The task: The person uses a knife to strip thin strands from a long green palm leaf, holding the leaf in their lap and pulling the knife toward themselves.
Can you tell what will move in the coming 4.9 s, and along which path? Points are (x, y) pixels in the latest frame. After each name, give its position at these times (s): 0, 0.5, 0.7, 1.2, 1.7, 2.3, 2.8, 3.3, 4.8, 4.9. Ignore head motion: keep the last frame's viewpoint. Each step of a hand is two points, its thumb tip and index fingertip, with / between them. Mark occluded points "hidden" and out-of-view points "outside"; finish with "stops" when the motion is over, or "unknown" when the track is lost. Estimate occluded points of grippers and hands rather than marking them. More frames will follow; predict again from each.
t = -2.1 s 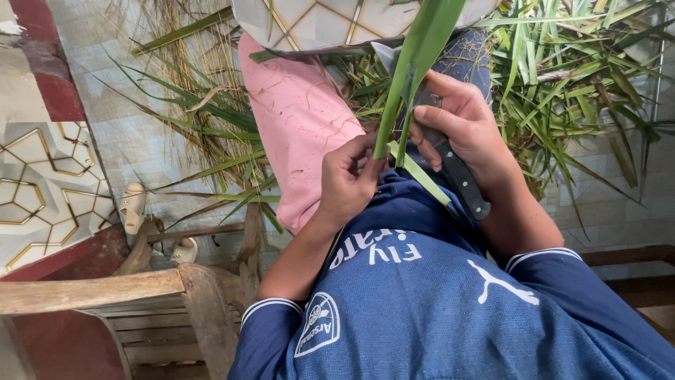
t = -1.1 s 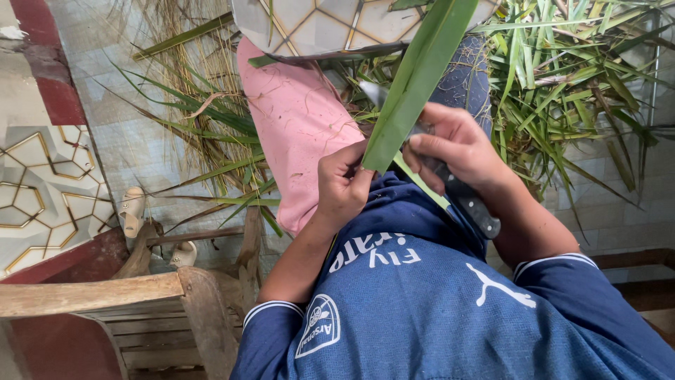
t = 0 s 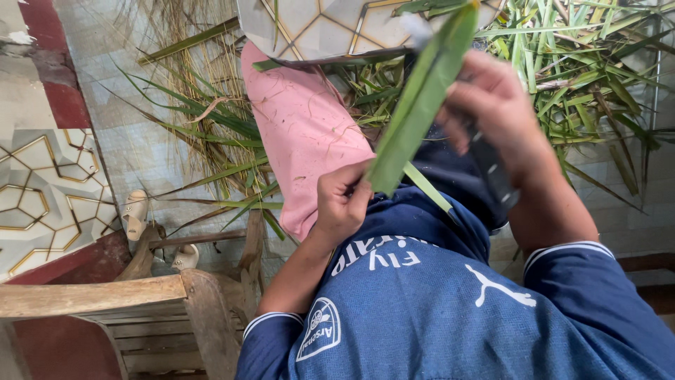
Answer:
black-handled knife: (466, 121) (434, 170) (433, 177) (468, 141) (464, 118) (480, 76) (558, 35) (483, 70) (471, 91) (468, 87)
long green palm leaf: (422, 100) (413, 88) (412, 89) (415, 96) (399, 90) (401, 71) (403, 62) (429, 68) (437, 89) (435, 89)
left hand: (373, 176)/(386, 172) (371, 168)/(377, 183) (369, 166)/(373, 186) (369, 175)/(380, 171) (367, 166)/(378, 156) (363, 154)/(375, 151) (361, 146)/(374, 146) (411, 133)/(408, 107) (415, 151)/(414, 130) (417, 144)/(413, 116)
right hand: (438, 95)/(422, 78) (408, 146)/(394, 139) (398, 153)/(384, 147) (422, 99)/(409, 95) (419, 70)/(402, 50) (451, 5)/outside outside outside/(474, 10) (472, 74)/(451, 38) (467, 75)/(448, 39)

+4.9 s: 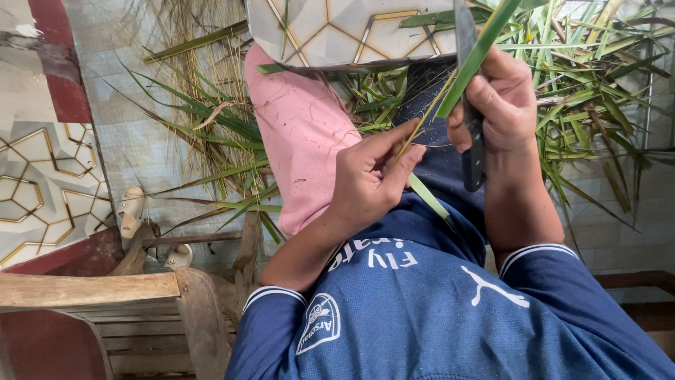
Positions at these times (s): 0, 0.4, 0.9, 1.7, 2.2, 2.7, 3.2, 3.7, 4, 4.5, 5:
black-handled knife: (470, 97) (436, 135) (466, 115) (466, 105) (445, 119) (462, 87) (463, 85) (472, 99) (426, 143) (420, 154) (476, 96)
long green palm leaf: (439, 97) (446, 76) (441, 95) (440, 97) (425, 109) (426, 92) (405, 84) (407, 88) (410, 85) (405, 92) (419, 90)
left hand: (419, 150)/(416, 123) (417, 120)/(427, 108) (396, 152)/(407, 141) (401, 147)/(416, 139) (399, 136)/(412, 128) (395, 133)/(412, 128) (389, 121)/(406, 114) (386, 130)/(392, 125) (391, 123)/(397, 120) (386, 122)/(389, 134) (383, 140)/(387, 135)
right hand: (470, 85)/(452, 51) (435, 121)/(418, 71) (462, 97)/(445, 61) (461, 88)/(438, 73) (446, 95)/(424, 74) (464, 60)/(451, 27) (459, 66)/(439, 26) (456, 60)/(449, 10) (415, 122)/(404, 74) (405, 136)/(387, 93) (461, 70)/(447, 23)

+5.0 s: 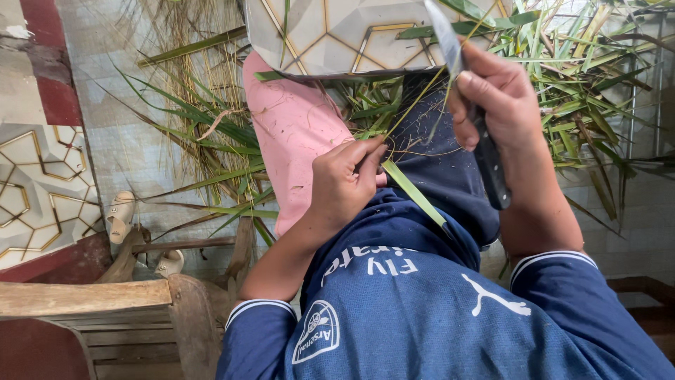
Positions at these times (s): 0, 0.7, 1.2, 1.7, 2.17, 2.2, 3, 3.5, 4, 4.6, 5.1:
black-handled knife: (472, 108) (472, 103) (501, 72) (469, 103) (473, 22) (473, 21) (433, 38) (411, 89) (436, 116) (447, 147) (424, 128)
long green palm leaf: (417, 100) (412, 98) (421, 119) (315, 104) (184, 112) (183, 108) (86, 53) hidden hidden hidden hidden
long green palm leaf: (464, 8) (464, 8) (464, 8) (464, 8) (464, 8) (464, 8) (363, 29) (337, 43) (273, 71) hidden (389, 65)
left hand: (382, 149)/(385, 144) (374, 147)/(382, 130) (344, 155)/(354, 145) (287, 105)/(297, 97) (164, 74)/(146, 36) (165, 70)/(128, 27) (139, 107)/(111, 96) (306, 80)/(312, 72) (338, 120)/(340, 107) (337, 149)/(300, 98) (376, 103)/(371, 89)
right hand: (458, 82)/(444, 37) (454, 76)/(437, 41) (474, 59)/(476, 34) (450, 87)/(448, 78) (446, 20)/(473, 5) (445, 21)/outside (405, 58)/(418, 40) (378, 102)/(394, 98) (417, 102)/(401, 96) (445, 120)/(419, 118) (417, 100)/(399, 59)

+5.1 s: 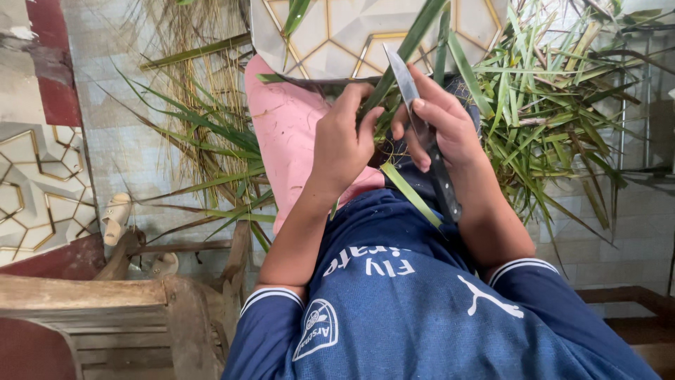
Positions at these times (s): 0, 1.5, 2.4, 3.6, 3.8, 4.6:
black-handled knife: (424, 132) (420, 137) (464, 126) (437, 124) (466, 119) (460, 117)
long green palm leaf: (401, 58) (399, 75) (420, 81) (403, 86) (414, 82) (416, 83)
left hand: (378, 107)/(374, 93) (380, 118)/(395, 104) (380, 137)/(390, 111) (376, 130)/(383, 117) (361, 141)/(370, 131) (345, 138)/(352, 135)
right hand: (417, 105)/(400, 66) (411, 109)/(405, 67) (454, 87)/(444, 67) (434, 103)/(426, 72) (467, 82)/(465, 51) (460, 84)/(459, 59)

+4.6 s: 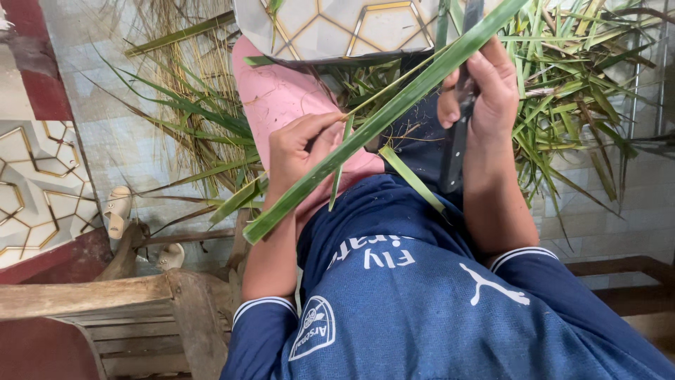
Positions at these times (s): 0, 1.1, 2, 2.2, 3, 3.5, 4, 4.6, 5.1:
black-handled knife: (463, 95) (455, 103) (438, 110) (461, 103) (444, 110) (473, 106) (473, 110) (421, 98) (521, 72)
long green palm leaf: (401, 90) (402, 96) (397, 103) (385, 100) (392, 106) (380, 100) (396, 107) (378, 112) (341, 86)
left hand: (339, 124)/(346, 120) (348, 127)/(353, 118) (346, 124)/(354, 118) (317, 129)/(323, 126) (336, 131)/(343, 127) (295, 136)/(300, 132) (328, 135)/(336, 131) (382, 99)/(389, 103) (283, 136)/(289, 128)
right hand: (463, 57)/(461, 29) (458, 72)/(454, 48) (441, 80)/(433, 61) (462, 70)/(458, 47) (447, 85)/(441, 56) (485, 68)/(479, 45) (484, 73)/(482, 38) (400, 71)/(389, 74) outside

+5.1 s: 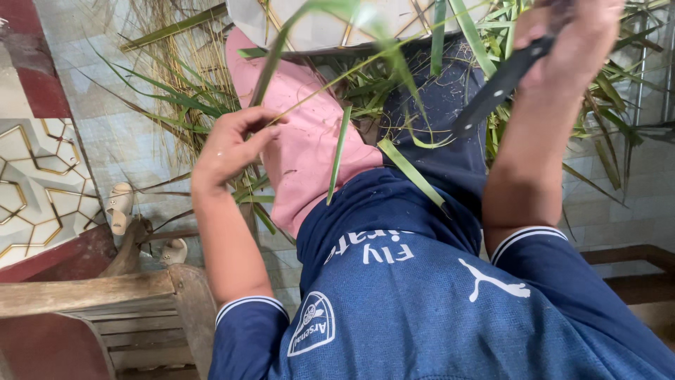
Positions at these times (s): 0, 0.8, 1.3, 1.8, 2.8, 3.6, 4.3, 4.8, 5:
black-handled knife: (522, 61) (458, 96) (471, 93) (451, 112) (463, 101) (455, 103) (450, 112) (407, 145) (410, 145)
long green palm leaf: (337, 79) (419, 77) (394, 74) (410, 77) (397, 93) (400, 91) (389, 94) (399, 80) (398, 82)
left hand: (280, 131)/(286, 123) (408, 95)/(409, 86) (396, 95)/(385, 83) (397, 105)/(397, 92) (349, 143)/(355, 131) (362, 132)/(371, 125) (334, 137)/(347, 125) (367, 114)/(372, 96) (365, 110)/(368, 121)
right hand: outside (449, 62)/(431, 38) (474, 40)/(433, 17) (438, 85)/(427, 31) (452, 76)/(436, 26) (446, 77)/(436, 28) (437, 88)/(419, 41) (397, 119)/(384, 76) (398, 119)/(384, 77)

